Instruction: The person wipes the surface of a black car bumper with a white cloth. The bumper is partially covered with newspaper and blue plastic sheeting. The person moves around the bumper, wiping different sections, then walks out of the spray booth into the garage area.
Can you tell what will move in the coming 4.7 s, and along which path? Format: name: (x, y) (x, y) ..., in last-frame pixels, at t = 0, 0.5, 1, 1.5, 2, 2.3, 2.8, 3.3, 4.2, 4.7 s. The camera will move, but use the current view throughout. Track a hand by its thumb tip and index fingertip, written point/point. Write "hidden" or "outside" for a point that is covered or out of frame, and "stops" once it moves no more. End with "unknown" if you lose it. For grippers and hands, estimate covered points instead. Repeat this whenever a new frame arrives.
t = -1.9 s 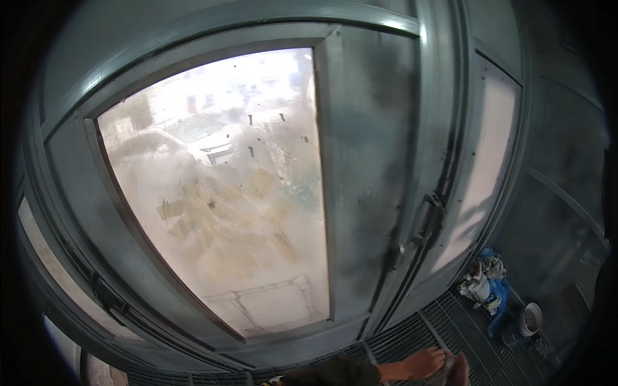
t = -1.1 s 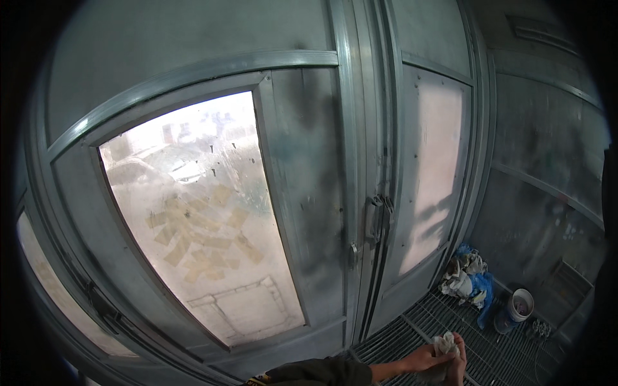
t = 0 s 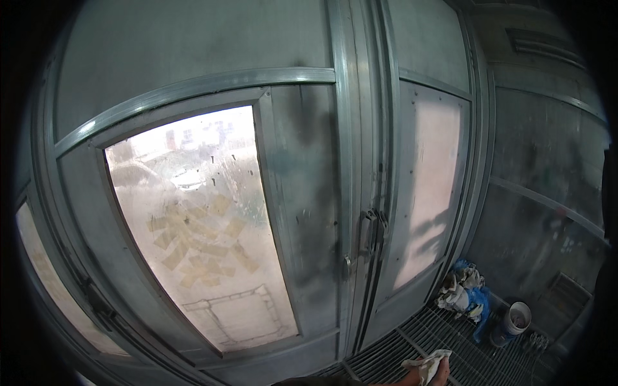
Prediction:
white cloth: (431, 366) (430, 374) outside outside outside hidden hidden hidden (94, 382) hidden
left hand: (439, 369)/(446, 362) outside outside outside outside unknown
right hand: (442, 358)/(437, 354) (438, 381)/(436, 373) outside outside unknown

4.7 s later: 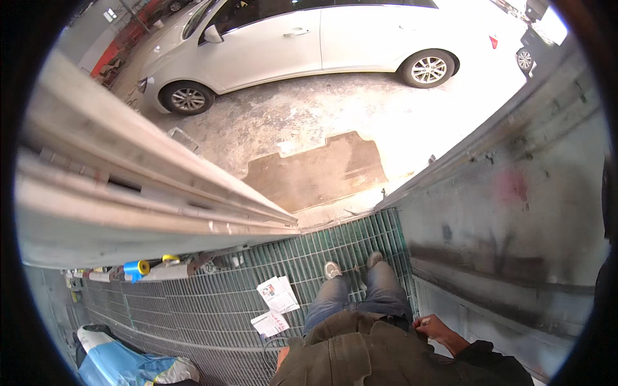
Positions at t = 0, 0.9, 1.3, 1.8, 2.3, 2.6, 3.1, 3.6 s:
white cloth: (418, 323) (359, 181) (338, 140) hidden hidden hidden hidden hidden
left hand: (300, 337)/(299, 342) (331, 187)/(331, 192) (288, 141)/(285, 146) (233, 137)/(239, 143) (195, 124)/(201, 127) (156, 123)/(161, 125) (140, 129)/(144, 131) (123, 137)/(125, 138)
right hand: (414, 329)/(411, 327) (399, 230)/(397, 238) (332, 143)/(336, 149) (272, 82)/(274, 86) (211, 74)/(214, 78) (184, 82)/(188, 84) (155, 91)/(158, 93) (131, 105)/(134, 106)

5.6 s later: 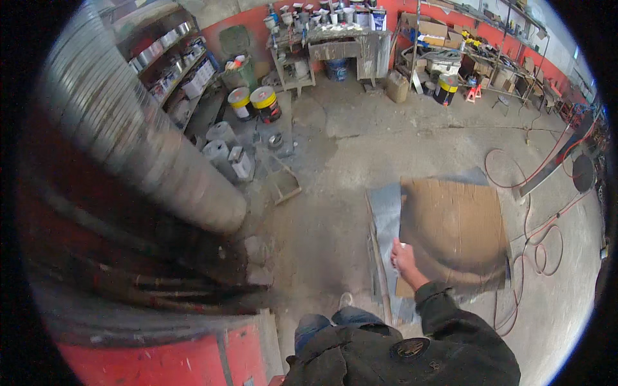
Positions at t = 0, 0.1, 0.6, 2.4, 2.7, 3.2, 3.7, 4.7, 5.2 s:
white cloth: (399, 253) (388, 242) (380, 153) hidden hidden hidden hidden hidden hidden
left hand: (285, 360)/(288, 363) (279, 348)/(283, 351) (283, 199)/(284, 204) (329, 62)/(328, 65) (347, 67)/(346, 70) (369, 108)/(369, 111) (358, 175)/(358, 179) outside outside
right hand: (394, 247)/(396, 263) (384, 222)/(386, 239) (389, 136)/(384, 144) (346, 36)/(348, 35) (318, 50)/(318, 51) (326, 114)/(326, 116) (275, 171)/(276, 168) (293, 372)/(290, 366) outside

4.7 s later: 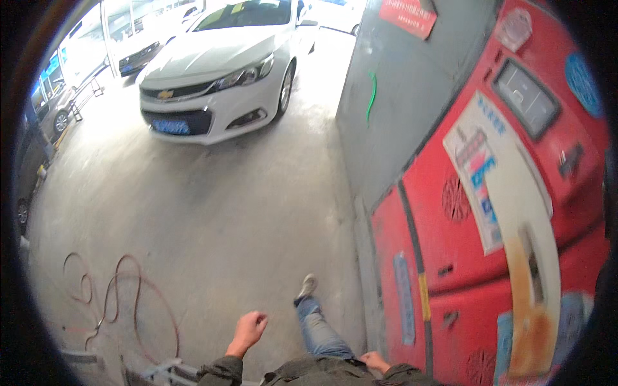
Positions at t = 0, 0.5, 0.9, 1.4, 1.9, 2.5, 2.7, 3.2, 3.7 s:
left hand: (270, 320)/(268, 316) (268, 187)/(266, 192) (282, 103)/(282, 105) (307, 71)/(307, 72) (321, 52)/(321, 54) (335, 50)/(334, 51) (346, 50)/(345, 52) (374, 49)/(374, 51) (404, 48)/(403, 49)
right hand: (361, 356)/(363, 359) (360, 187)/(358, 191) (345, 150)/(345, 155) (337, 92)/(336, 95) (341, 68)/(340, 70) (362, 59)/(361, 61) (367, 55)/(366, 56) (395, 61)/(394, 62) (416, 59)/(415, 59)

